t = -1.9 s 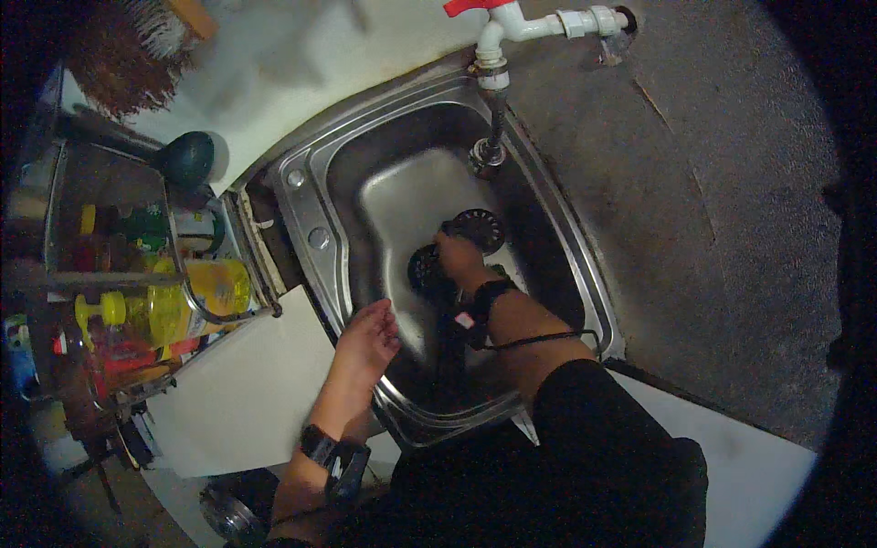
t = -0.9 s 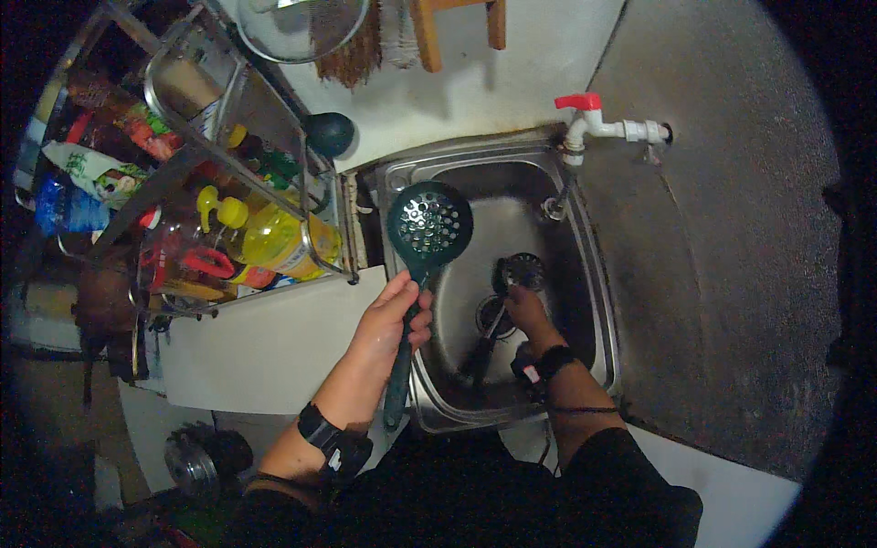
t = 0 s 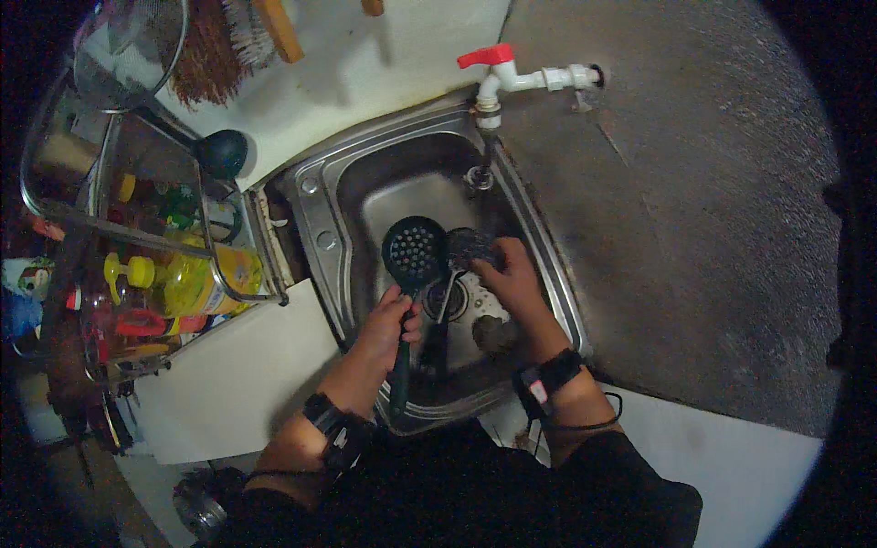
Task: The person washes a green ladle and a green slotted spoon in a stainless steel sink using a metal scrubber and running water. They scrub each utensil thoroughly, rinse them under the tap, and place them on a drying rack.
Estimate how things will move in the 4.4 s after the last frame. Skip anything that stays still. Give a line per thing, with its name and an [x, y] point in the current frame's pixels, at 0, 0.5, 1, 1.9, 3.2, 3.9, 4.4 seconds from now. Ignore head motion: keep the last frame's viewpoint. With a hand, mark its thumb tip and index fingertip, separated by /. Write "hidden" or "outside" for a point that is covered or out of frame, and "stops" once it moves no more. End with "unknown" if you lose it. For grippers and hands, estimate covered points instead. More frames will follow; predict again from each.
green slotted spoon: [412, 271] [439, 258] [428, 257] [434, 256] [432, 263] [435, 253] [433, 253]
steel wool scrubber: [478, 252] [452, 228] [436, 252] [447, 263] [439, 239] [468, 229] [464, 238]
left hand: [406, 299]/[407, 293] [446, 290]/[442, 282] [439, 291]/[440, 275] [434, 290]/[435, 265] [437, 292]/[437, 275] [431, 287]/[427, 276] [429, 288]/[425, 279]
right hand: [479, 264]/[494, 243] [442, 256]/[448, 228] [437, 263]/[435, 236] [446, 275]/[447, 250] [447, 246]/[437, 220] [468, 246]/[460, 222] [468, 253]/[460, 225]

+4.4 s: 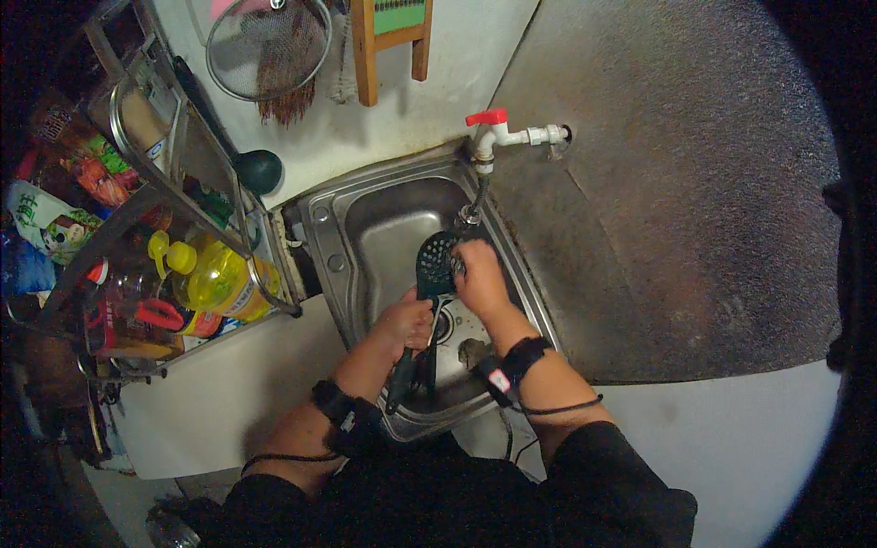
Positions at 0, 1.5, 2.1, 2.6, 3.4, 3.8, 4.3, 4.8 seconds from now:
green slotted spoon: [433, 274] [424, 261] [419, 263] [428, 251] [472, 300] [479, 309] [488, 311] [472, 322]
steel wool scrubber: [459, 262] [435, 273] [466, 257] [522, 274] [487, 232] [490, 249] [498, 258] [471, 278]
left hand: [429, 304]/[426, 297] [413, 282]/[413, 291] [414, 283]/[407, 297] [408, 262]/[432, 275] [458, 315]/[456, 308] [467, 330]/[456, 323] [474, 329]/[461, 322] [465, 331]/[450, 326]
right hand: [462, 274]/[456, 251] [437, 281]/[432, 264] [465, 264]/[467, 243] [518, 277]/[525, 261] [473, 241]/[486, 220] [474, 265]/[479, 248] [480, 270]/[489, 258] [462, 287]/[472, 274]

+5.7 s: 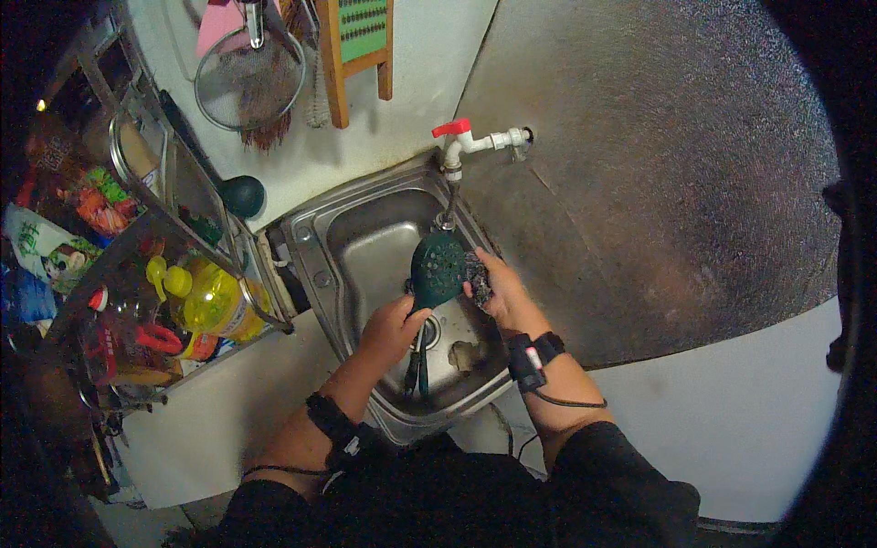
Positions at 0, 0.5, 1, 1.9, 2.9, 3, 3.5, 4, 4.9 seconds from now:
steel wool scrubber: [476, 275] [474, 254] [433, 251] [471, 259] [465, 274] [469, 276] [431, 249] [450, 237] [464, 228]
left hand: [429, 314]/[413, 317] [440, 290]/[443, 290] [446, 290]/[451, 276] [436, 292]/[439, 279] [437, 297]/[435, 284] [438, 293]/[437, 278] [457, 283]/[460, 267] [443, 287]/[445, 275] [445, 287]/[450, 272]
right hand: [478, 247]/[470, 251] [464, 252]/[475, 233] [423, 269]/[435, 248] [462, 244]/[470, 249] [464, 247]/[463, 246] [469, 243]/[467, 242] [432, 266]/[441, 250] [441, 250]/[451, 244] [452, 241]/[465, 230]

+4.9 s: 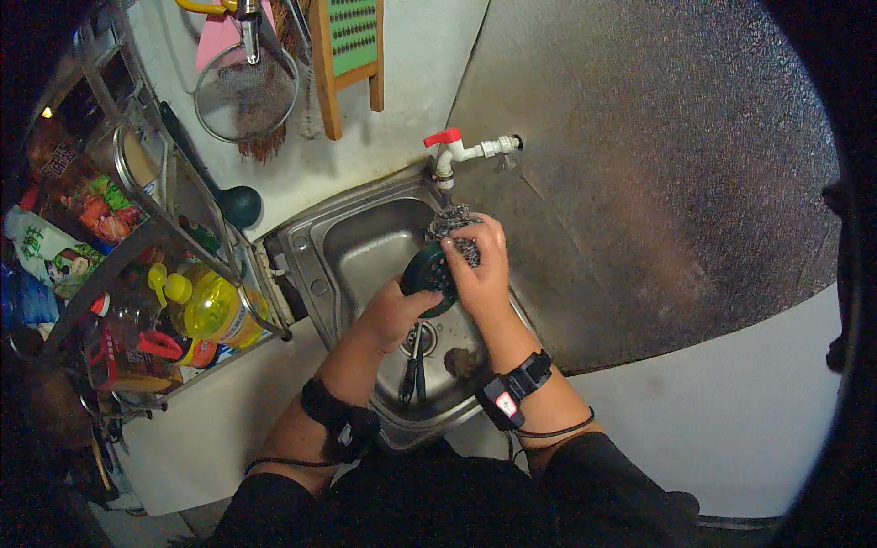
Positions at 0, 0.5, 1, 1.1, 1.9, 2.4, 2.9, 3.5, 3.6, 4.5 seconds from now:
green slotted spoon: [428, 278] [424, 280] [404, 281] [406, 282] [416, 280] [399, 282] [383, 282] [384, 283] [381, 273] [463, 237]
steel wool scrubber: [455, 234] [458, 240] [427, 247] [432, 247] [451, 246] [444, 250] [478, 245] [489, 243] [499, 232] [429, 266]
left hand: [438, 292]/[443, 277] [417, 295]/[420, 270] [418, 296]/[424, 269] [418, 300]/[425, 275] [397, 273]/[408, 262] [374, 270]/[389, 260] [343, 272]/[362, 261] [341, 270]/[353, 259] [339, 267]/[351, 257] [402, 294]/[409, 299]
right hand: [443, 247]/[456, 236] [454, 241]/[464, 235] [418, 270]/[423, 249] [422, 261]/[430, 243] [449, 252]/[457, 235] [433, 254]/[441, 238] [462, 244]/[471, 233] [480, 237]/[487, 228] [487, 231]/[495, 219] [436, 254]/[433, 252]

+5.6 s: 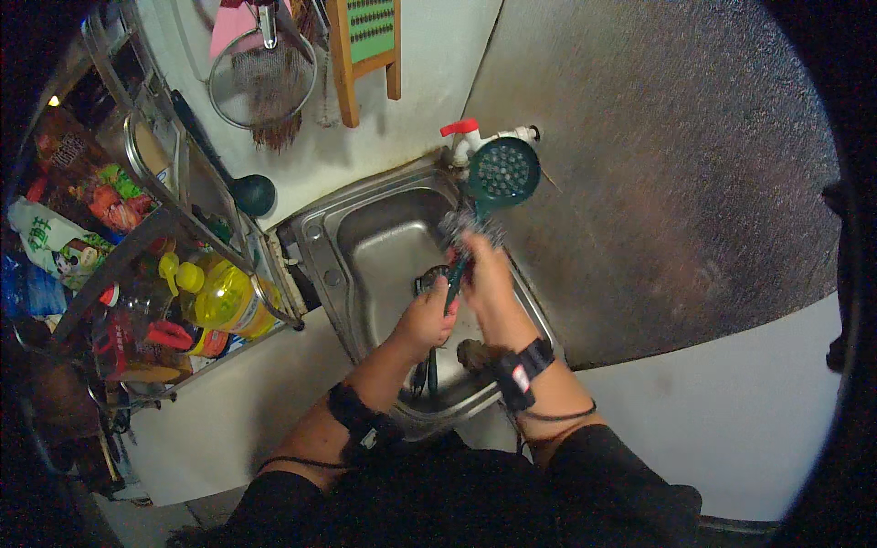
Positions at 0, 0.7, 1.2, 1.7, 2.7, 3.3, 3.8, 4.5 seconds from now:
green slotted spoon: [488, 200] [472, 219] [461, 236] [423, 237] [422, 262] [431, 246] [435, 281] [428, 299]
steel wool scrubber: [469, 233] [457, 250] [456, 260] [452, 267] [471, 261] [456, 258] [464, 238] [443, 278]
left hand: [438, 276]/[451, 307] [431, 291]/[436, 325] [431, 305]/[438, 323] [419, 267]/[430, 284] [423, 286]/[426, 315] [424, 279]/[431, 302] [414, 308]/[409, 319] [418, 316]/[405, 326]
right hand: [465, 237]/[458, 235] [447, 255]/[442, 255] [453, 253]/[446, 255] [450, 264]/[442, 260] [474, 248]/[477, 247] [441, 256]/[449, 244] [463, 253]/[464, 228] [461, 290]/[450, 271]

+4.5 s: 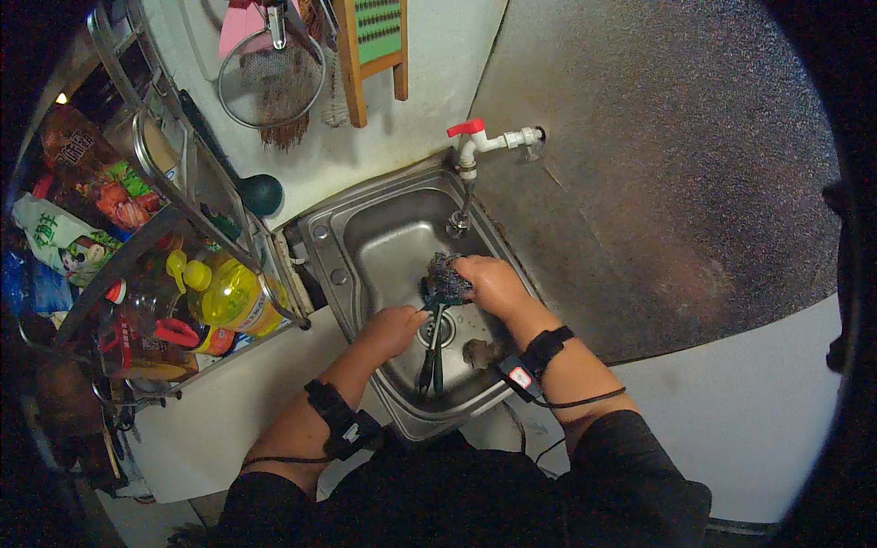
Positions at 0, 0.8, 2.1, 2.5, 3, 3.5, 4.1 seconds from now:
green slotted spoon: [434, 299] [456, 271] [431, 302] [446, 283] [456, 246] [424, 243] [411, 262]
steel wool scrubber: [449, 278] [493, 249] [441, 278] [487, 241] [467, 263] [497, 244] [472, 303]
left hand: [424, 315]/[411, 326] [436, 302]/[433, 321] [409, 320]/[399, 337] [418, 315]/[415, 338] [429, 284]/[429, 310] [410, 277]/[418, 303] [400, 298]/[414, 296]
right hand: [467, 290]/[456, 271] [490, 247]/[481, 245] [460, 294]/[449, 265] [477, 254]/[486, 233] [463, 255]/[442, 255] [505, 249]/[480, 243] [468, 307]/[476, 295]

